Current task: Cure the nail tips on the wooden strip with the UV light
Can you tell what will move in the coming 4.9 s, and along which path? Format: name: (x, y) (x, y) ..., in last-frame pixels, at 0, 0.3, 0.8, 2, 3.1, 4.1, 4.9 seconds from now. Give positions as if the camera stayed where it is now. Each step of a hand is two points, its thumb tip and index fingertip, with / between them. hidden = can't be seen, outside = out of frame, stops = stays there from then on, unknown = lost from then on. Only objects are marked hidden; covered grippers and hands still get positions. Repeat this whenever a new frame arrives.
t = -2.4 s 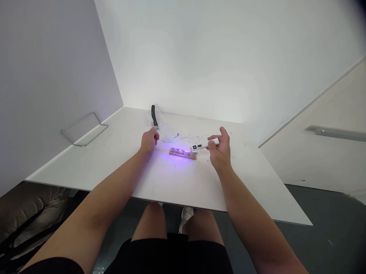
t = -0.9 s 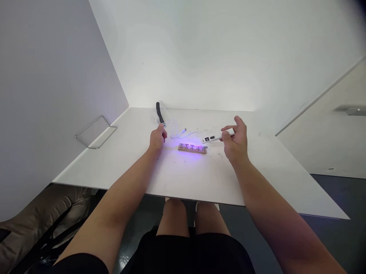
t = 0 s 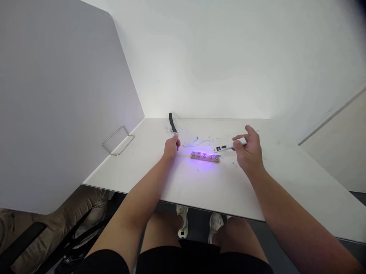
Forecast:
white UV light pen: (230, 145) (229, 146) (229, 145) (230, 146) (231, 147) (229, 146) (223, 142)
right hand: (235, 141)/(246, 126) (235, 141)/(246, 127) (236, 141)/(246, 127) (235, 142)/(246, 127) (235, 142)/(246, 127) (235, 142)/(245, 127) (227, 134)/(233, 117)

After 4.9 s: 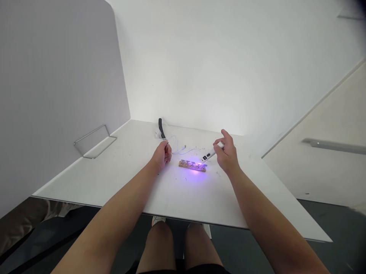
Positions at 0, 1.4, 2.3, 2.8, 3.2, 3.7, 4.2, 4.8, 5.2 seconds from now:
white UV light pen: (212, 152) (210, 146) (205, 148) (207, 151) (209, 151) (205, 152) (208, 147) (219, 144) (222, 147)
right hand: (216, 145)/(222, 130) (213, 141)/(230, 125) (207, 145)/(218, 145) (208, 146)/(218, 143) (210, 147)/(219, 143) (206, 147)/(214, 143) (212, 142)/(226, 129) (227, 141)/(231, 139) (226, 146)/(226, 147)

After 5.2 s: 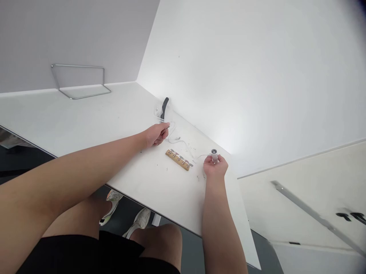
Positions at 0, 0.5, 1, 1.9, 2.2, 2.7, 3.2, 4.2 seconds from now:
white UV light pen: (214, 155) (214, 156) (213, 156) (214, 154) (213, 150) (210, 150) (207, 150) (205, 150)
right hand: (218, 156)/(217, 157) (217, 157)/(217, 156) (216, 154)/(216, 153) (220, 151)/(222, 149) (208, 148)/(231, 142) (203, 150)/(230, 140) (198, 154)/(223, 137) (200, 155)/(217, 137)

